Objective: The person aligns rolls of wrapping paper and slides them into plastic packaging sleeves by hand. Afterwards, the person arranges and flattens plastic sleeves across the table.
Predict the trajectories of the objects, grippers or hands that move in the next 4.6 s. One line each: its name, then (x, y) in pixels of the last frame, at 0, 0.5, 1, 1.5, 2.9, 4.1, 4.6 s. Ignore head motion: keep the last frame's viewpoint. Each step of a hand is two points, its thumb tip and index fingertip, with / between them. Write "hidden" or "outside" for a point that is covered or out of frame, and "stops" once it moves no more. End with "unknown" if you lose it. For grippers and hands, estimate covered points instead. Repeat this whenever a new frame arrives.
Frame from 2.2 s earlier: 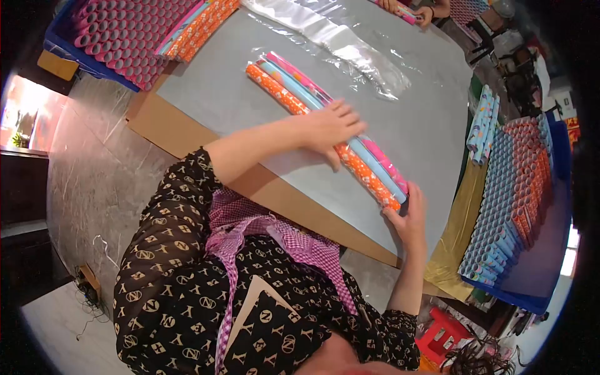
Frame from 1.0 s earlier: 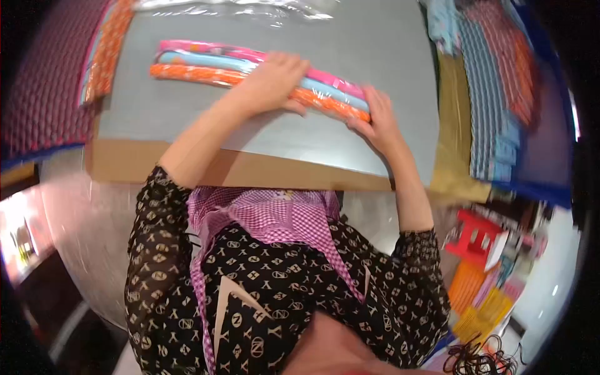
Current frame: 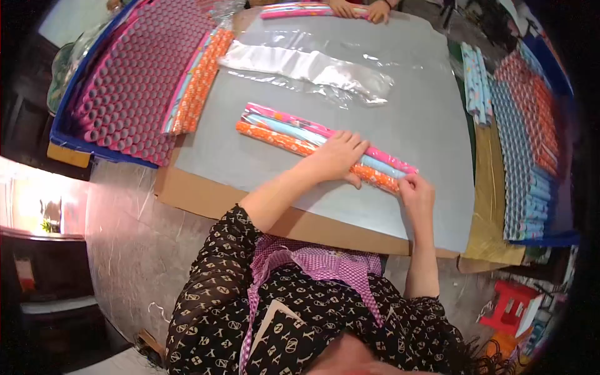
three wrapping paper rolls in a clear sleeve: (328, 148) (328, 146) (342, 150) (342, 150) (329, 147) (333, 149) (328, 146)
right hand: (403, 180)/(404, 181) (444, 191)/(442, 197) (454, 194)/(446, 192) (427, 191)/(419, 185) (417, 168)/(426, 175) (411, 179)/(416, 186) (411, 175)/(416, 181)

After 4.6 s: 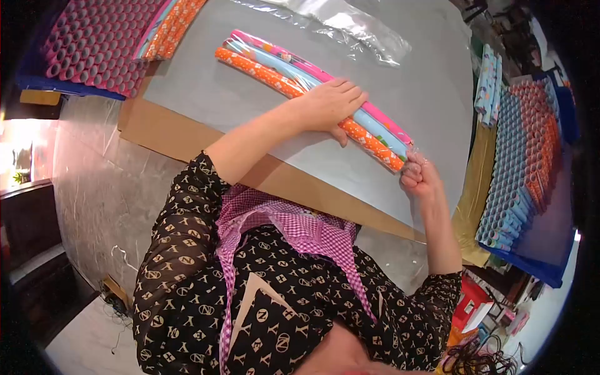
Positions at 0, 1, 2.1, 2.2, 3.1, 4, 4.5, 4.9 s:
three wrapping paper rolls in a clear sleeve: (324, 94) (318, 91) (337, 100) (334, 98) (326, 98) (314, 90) (305, 88) (304, 88)
left hand: (341, 140)/(365, 96) (342, 142)/(363, 98) (339, 142)/(363, 89) (340, 143)/(364, 91) (367, 158)/(385, 111) (363, 157)/(382, 109) (363, 156)/(377, 107) (362, 154)/(376, 107)
right hand: (408, 149)/(412, 157) (402, 159)/(406, 168) (428, 161)/(434, 153) (451, 164)/(457, 160) (404, 162)/(402, 160) (400, 141)/(408, 148) (405, 145)/(408, 153) (406, 135)/(408, 143)

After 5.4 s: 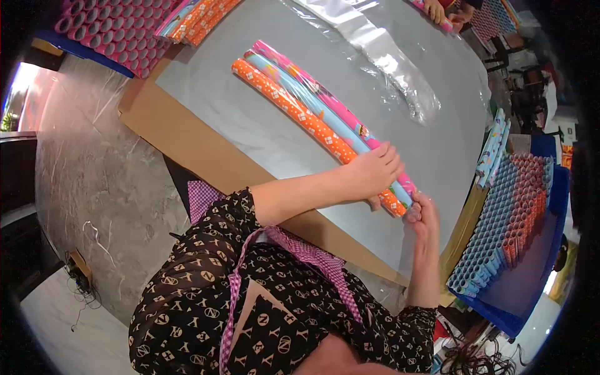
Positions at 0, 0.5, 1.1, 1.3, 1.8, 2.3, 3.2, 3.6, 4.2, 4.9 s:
three wrapping paper rolls in a clear sleeve: (333, 122) (334, 123) (340, 126) (347, 134) (350, 139) (346, 136) (354, 140) (352, 168) (340, 164) (340, 159)
left hand: (373, 204)/(398, 164) (374, 205)/(399, 163) (376, 203)/(402, 165) (376, 203)/(399, 169) (375, 206)/(403, 168) (376, 207)/(404, 167) (232, 36)/(251, 44) (249, 69)/(256, 72) (243, 89)/(236, 78) (288, 140)/(291, 101)
right hand: (414, 191)/(418, 198) (407, 213)/(405, 214) (402, 211)/(401, 216) (399, 212)/(399, 220) (423, 229)/(421, 230) (401, 211)/(422, 187) (426, 224)/(430, 214) (431, 237)/(433, 227) (421, 219)/(419, 204) (423, 210)/(420, 199)

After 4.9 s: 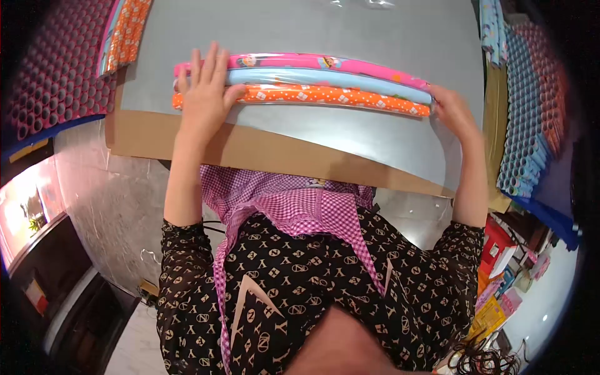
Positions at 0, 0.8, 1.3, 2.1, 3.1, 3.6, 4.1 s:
three wrapping paper rolls in a clear sleeve: (306, 78) (296, 77) (306, 75) (290, 86) (278, 82) stops
left hand: (242, 86)/(223, 52) (307, 110)/(301, 53) (297, 107)/(293, 50) (409, 136)/(435, 89) (395, 123)/(396, 112) (397, 117)/(395, 109) (403, 114)/(404, 109)
right hand: (436, 102)/(426, 90) (435, 100)/(423, 88) (425, 102)/(413, 89) (415, 127)/(408, 121) (425, 116)/(418, 116) (411, 119)/(415, 119) (424, 113)/(422, 121)

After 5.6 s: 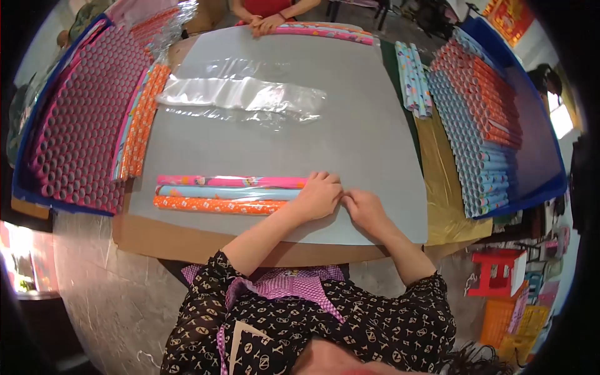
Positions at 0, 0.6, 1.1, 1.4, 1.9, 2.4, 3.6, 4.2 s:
three wrapping paper rolls in a clear sleeve: (245, 194) (256, 186) (226, 188) (197, 180) (148, 151) (135, 137) (135, 138) (169, 161)
left hand: (337, 197)/(338, 195) (181, 188)/(175, 182) (150, 208)/(155, 207) (136, 221)/(144, 216) (111, 224)/(115, 211) (108, 201)/(106, 193) (114, 188)/(108, 189) (121, 211)/(122, 207)
right hand: (344, 199)/(347, 198) (351, 178)/(350, 184) (333, 154)/(331, 160) (301, 115)/(300, 119) (208, 49)/(211, 53) (173, 44)/(175, 45) (165, 53)/(167, 55) (259, 92)/(258, 91)

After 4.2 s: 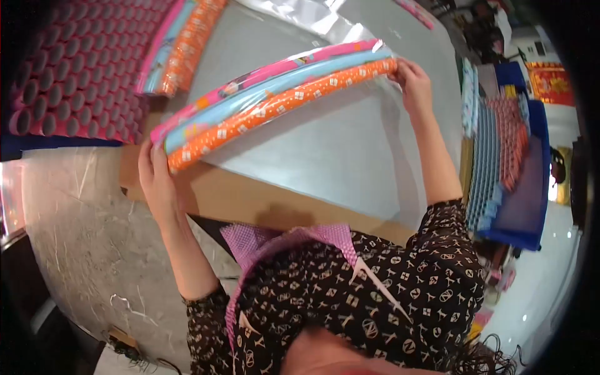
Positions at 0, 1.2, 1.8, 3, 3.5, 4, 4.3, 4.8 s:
three wrapping paper rolls in a clear sleeve: (272, 89) (344, 155) (355, 159) (333, 149) (348, 157) (350, 157) (346, 155) (355, 159)
left hand: (157, 147)/(152, 137) (349, 153)/(348, 127) (346, 153)/(348, 126) unknown
right hand: (400, 63)/(393, 59) (439, 173)/(438, 165) (433, 181)/(432, 172) (434, 186)/(432, 187) (438, 183)/(438, 180) (442, 191)/(437, 185) (430, 188)/(429, 182) (441, 191)/(440, 189)

